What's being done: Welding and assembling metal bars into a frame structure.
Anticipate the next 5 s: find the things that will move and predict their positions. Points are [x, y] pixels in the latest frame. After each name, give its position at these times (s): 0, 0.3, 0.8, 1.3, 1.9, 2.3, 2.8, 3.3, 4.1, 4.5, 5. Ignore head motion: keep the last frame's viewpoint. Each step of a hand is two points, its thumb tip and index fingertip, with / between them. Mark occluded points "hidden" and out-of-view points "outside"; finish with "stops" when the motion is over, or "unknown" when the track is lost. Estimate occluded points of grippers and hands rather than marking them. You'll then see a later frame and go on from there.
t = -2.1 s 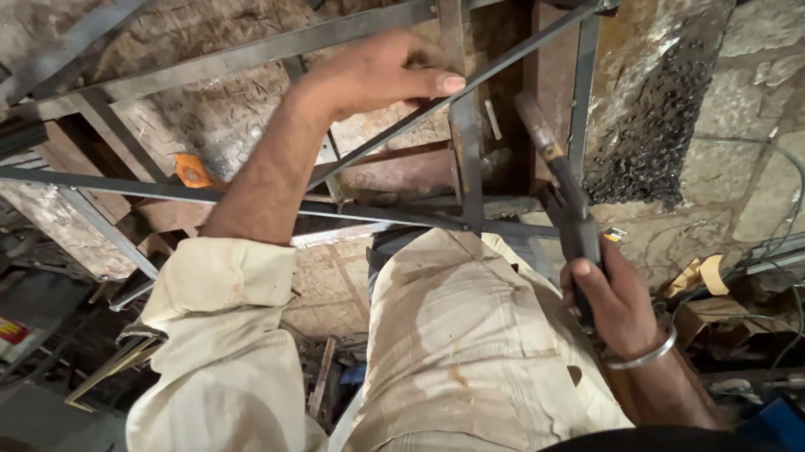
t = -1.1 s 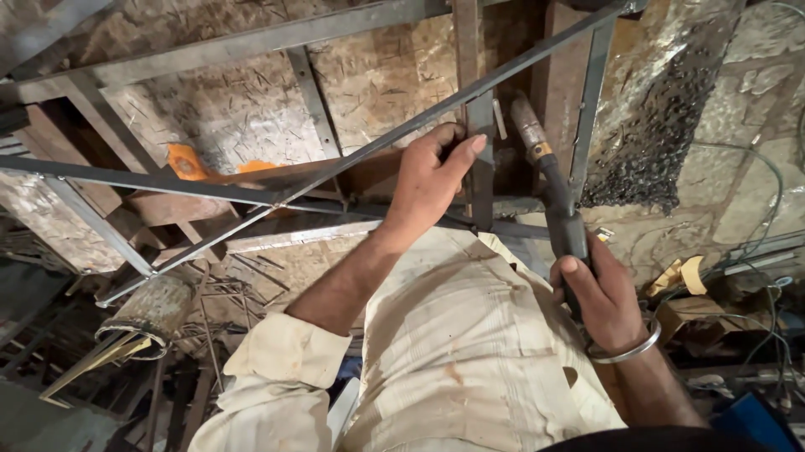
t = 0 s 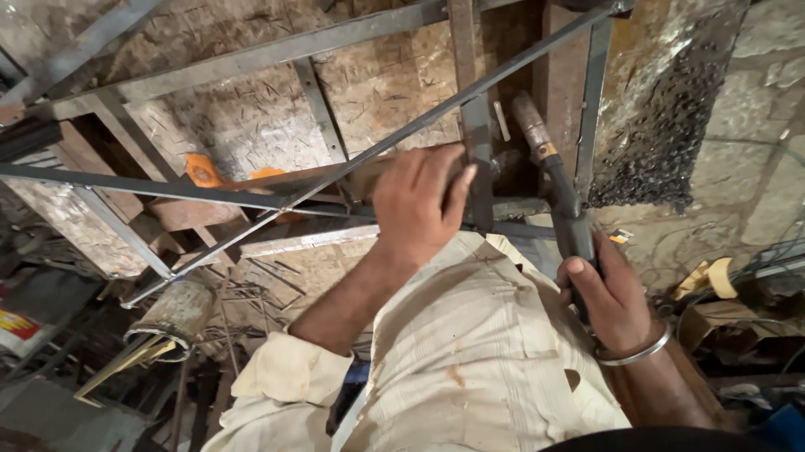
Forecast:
MIG welding torch with black handle: [569, 220] [567, 217] [571, 221] [576, 212] [568, 209] [567, 206] [564, 205] [580, 202] [555, 207] [558, 203] [561, 194]
left hand: [472, 173]/[456, 151] [510, 152]/[465, 72] [499, 144]/[461, 71] [474, 136]/[466, 122] [476, 135]/[473, 130] [475, 137]/[474, 136] [470, 137]/[475, 140] [473, 135]/[471, 127] [419, 183]/[412, 169] [406, 182]/[387, 202] [370, 175]/[365, 167]
right hand: [574, 258]/[567, 239] [569, 261]/[566, 244] [572, 264]/[571, 242] [575, 255]/[569, 245] [570, 251]/[564, 242] [570, 248]/[564, 247] [566, 246]/[558, 238] [577, 246]/[570, 218] [561, 250]/[558, 246] [563, 247]/[556, 237] [565, 239]/[560, 234]

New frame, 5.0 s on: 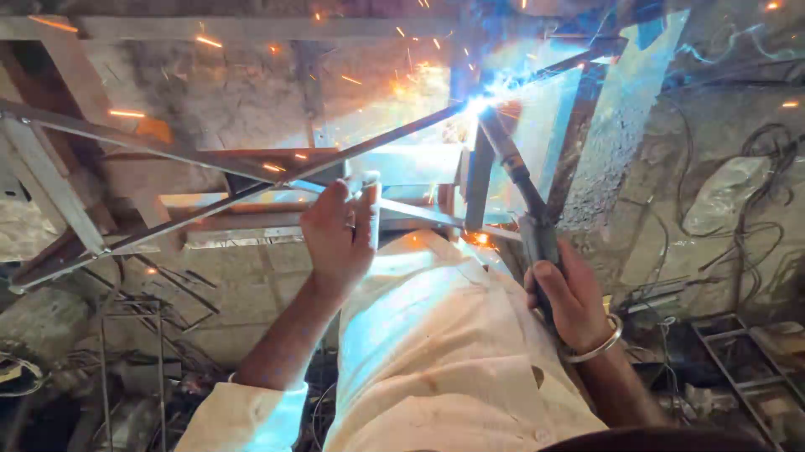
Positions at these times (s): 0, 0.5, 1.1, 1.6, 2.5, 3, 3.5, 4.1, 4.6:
MIG welding torch with black handle: [537, 223] [538, 221] [539, 222] [543, 221] [541, 220] [549, 218] [667, 232] [704, 118] [673, 111]
left hand: [372, 187]/[367, 179] [376, 184]/[374, 171] [379, 186]/[375, 173] [378, 186]/[376, 175] [375, 190]/[372, 181] [378, 192]/[373, 181] [414, 189]/[409, 174] [495, 64]/[461, 44] [481, 88]/[447, 84]
right hand: [542, 263]/[533, 260] [542, 255]/[532, 245] [544, 257]/[534, 247] [546, 258]/[534, 246] [546, 256]/[534, 247] [548, 253]/[539, 245] [667, 267]/[642, 261] [687, 125]/[704, 121] [651, 122]/[666, 117]

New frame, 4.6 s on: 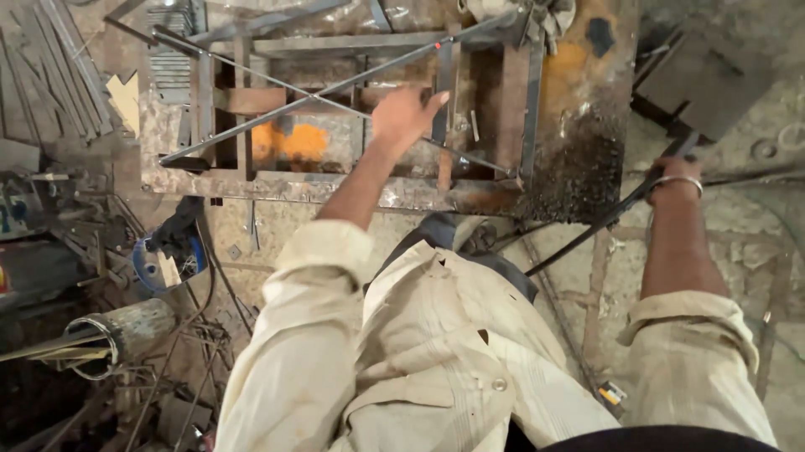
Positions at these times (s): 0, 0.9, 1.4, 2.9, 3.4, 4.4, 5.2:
MIG welding torch with black handle: [679, 147] [634, 174] [506, 196] [493, 204] stops
left hand: [444, 98]/[422, 100] [426, 200]/[425, 190] [455, 197]/[435, 168] [468, 214]/[454, 193] [471, 216]/[452, 203] [470, 216]/[448, 205] [467, 212]/[450, 199]
right hand: [657, 158]/[674, 153] [647, 210]/[612, 221] [511, 229]/[512, 236] [498, 234]/[496, 241] [495, 233]/[492, 236] [495, 230]/[491, 231] [495, 231]/[493, 228]

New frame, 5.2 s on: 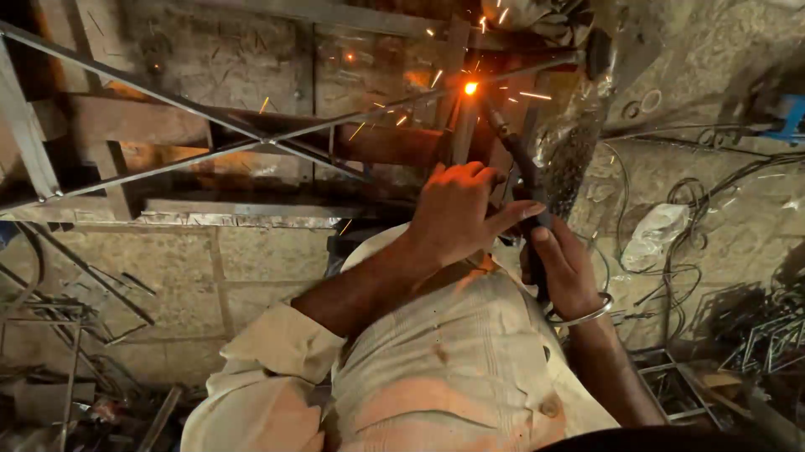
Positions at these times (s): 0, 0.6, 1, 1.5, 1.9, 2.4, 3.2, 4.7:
left hand: [537, 213]/[497, 188] [536, 212]/[499, 186] [542, 216]/[499, 196] [540, 216]/[500, 180] [543, 212]/[503, 183] [542, 210]/[503, 184] [543, 213]/[503, 187] [496, 212]/[478, 204]
right hand: [541, 227]/[523, 218] [542, 228]/[524, 225] [546, 230]/[522, 221] [545, 230]/[531, 227] [546, 230]/[528, 220] [547, 226]/[532, 214] [546, 227]/[527, 216] [549, 227]/[534, 231]

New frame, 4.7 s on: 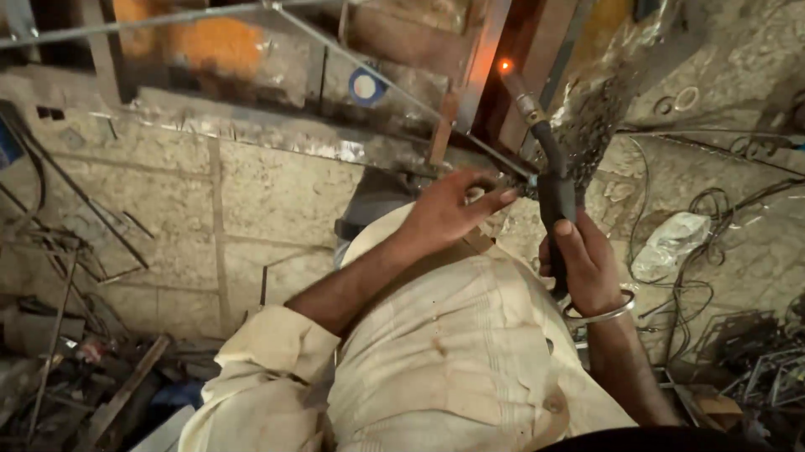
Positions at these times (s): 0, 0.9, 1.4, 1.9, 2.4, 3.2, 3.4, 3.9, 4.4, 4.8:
MIG welding torch with black handle: [556, 188] [498, 169] [500, 166] [500, 167] [505, 166] [508, 167] stops
left hand: [511, 201]/[491, 191] [489, 166]/[504, 151] [487, 163]/[506, 156] [488, 165]/[502, 147] [490, 167]/[504, 153] [496, 170]/[511, 150] [496, 167]/[506, 140] [498, 168]/[512, 154] [503, 170]/[511, 146] [502, 169]/[498, 140]
right hand: [565, 219]/[546, 223] [513, 203]/[509, 217] [510, 204]/[506, 208] [515, 203]/[509, 212] [516, 204]/[508, 206] [524, 207]/[514, 211] [525, 207]/[516, 210] [524, 207]/[514, 208] [528, 205]/[520, 210] [522, 207]/[515, 202]

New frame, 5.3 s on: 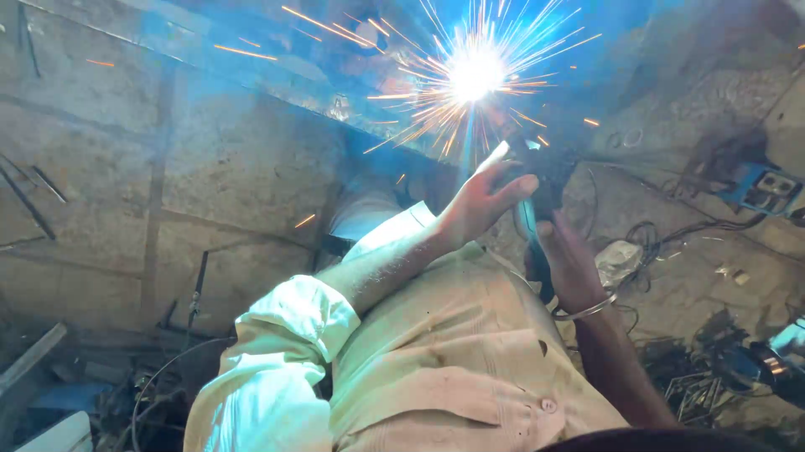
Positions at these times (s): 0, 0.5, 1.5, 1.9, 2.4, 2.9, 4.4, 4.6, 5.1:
MIG welding torch with black handle: [537, 183] [597, 186] [497, 179] [560, 144] [580, 162] [558, 145] [567, 146] stops
left hand: [529, 184]/[531, 169] [501, 192]/[498, 183] [365, 171]/[373, 177] [461, 142]/[460, 124] [550, 161]/[529, 126] [553, 153]/[531, 124] [559, 151]/[549, 139] [559, 153]/[547, 134] [556, 152]/[545, 134]
right hand: [546, 221]/[532, 222] [602, 219]/[575, 228] [509, 211]/[493, 210] [553, 184]/[535, 184] [582, 199]/[555, 193] [568, 188]/[545, 186] [575, 188]/[550, 191] [572, 190]/[547, 190] [571, 189]/[544, 184]

